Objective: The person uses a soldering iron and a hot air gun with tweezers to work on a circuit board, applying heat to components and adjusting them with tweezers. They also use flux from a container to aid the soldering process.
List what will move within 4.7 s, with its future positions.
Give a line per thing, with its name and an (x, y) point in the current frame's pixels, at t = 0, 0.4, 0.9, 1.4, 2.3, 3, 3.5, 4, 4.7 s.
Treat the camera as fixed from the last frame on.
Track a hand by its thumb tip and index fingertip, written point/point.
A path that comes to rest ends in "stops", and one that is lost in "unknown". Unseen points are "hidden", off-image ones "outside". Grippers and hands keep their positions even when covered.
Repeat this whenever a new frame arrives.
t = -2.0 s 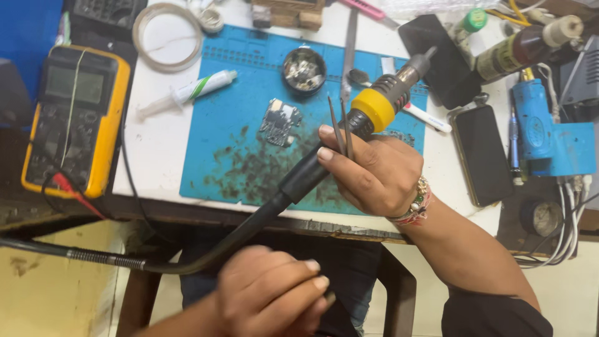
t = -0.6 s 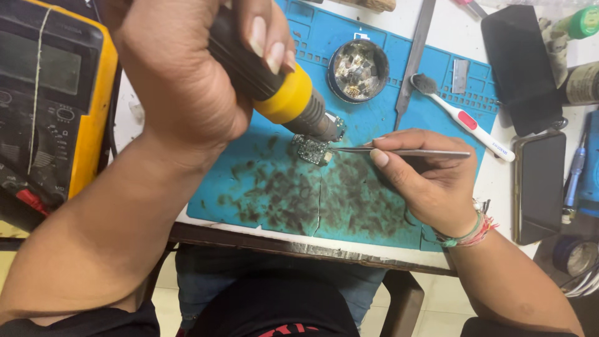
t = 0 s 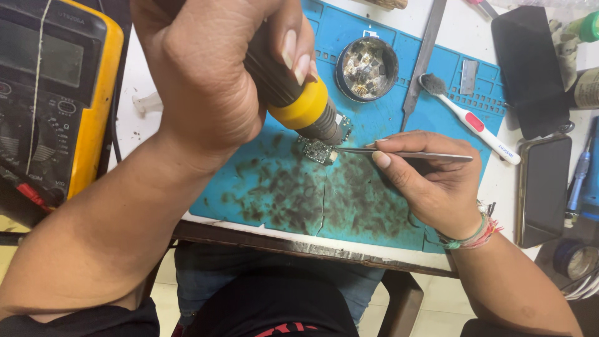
black and yellow hot air gun: (284, 86) (284, 88) (284, 90) (284, 89) hidden (285, 93) (290, 98) (289, 97) (282, 103)
metal tweezers: (404, 154) (407, 153) (407, 153) (407, 153) (411, 153) (416, 148) stops
right hand: (382, 158)/(382, 145) (383, 158)/(383, 145) (384, 158)/(384, 145) (384, 158)/(384, 145) (390, 157)/(388, 146) (395, 151)/(396, 142) (388, 156)/(388, 144) (386, 155)/(385, 142) (395, 154)/(394, 145)

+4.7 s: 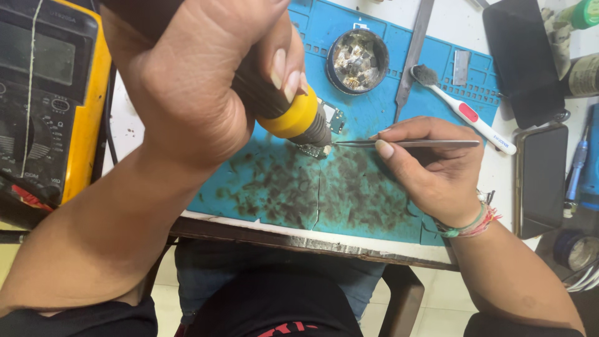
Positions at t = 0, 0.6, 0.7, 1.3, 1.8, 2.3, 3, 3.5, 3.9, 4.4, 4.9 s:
left hand: (253, 2)/(278, 40) (274, 11)/(281, 53) (273, 14)/(280, 53) (269, 20)/(278, 48) (271, 16)/(283, 48) (279, 6)/(298, 34) (276, 8)/(294, 32) (273, 8)/(291, 33) (273, 9)/(287, 36) (275, 7)/(288, 38) (273, 10)/(286, 41)

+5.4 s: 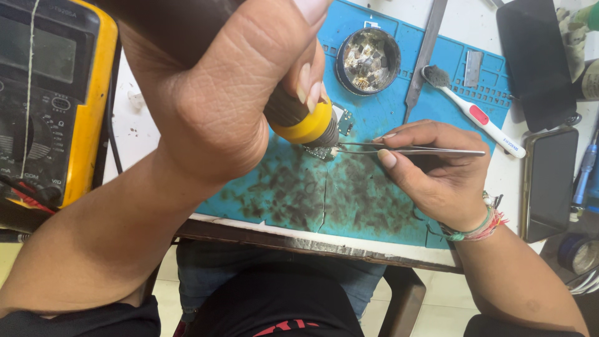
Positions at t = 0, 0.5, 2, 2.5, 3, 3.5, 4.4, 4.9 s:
black and yellow hot air gun: (285, 106) (284, 106) (287, 110) (286, 116) (285, 115) (261, 104) outside outside
metal tweezers: (411, 151) (411, 152) (412, 153) (415, 153) (413, 153) (422, 139) (418, 146) (416, 146)
left hand: (287, 10)/(299, 44) (288, 10)/(298, 46) (285, 12)/(292, 50) (299, 19)/(303, 56) (294, 18)/(299, 56) (246, 40)/(260, 73) outside outside
right hand: (387, 155)/(389, 144) (387, 157)/(389, 146) (388, 158)/(392, 147) (390, 156)/(393, 147) (389, 158)/(392, 146) (401, 143)/(405, 132) (397, 150)/(400, 139) (396, 150)/(399, 137)

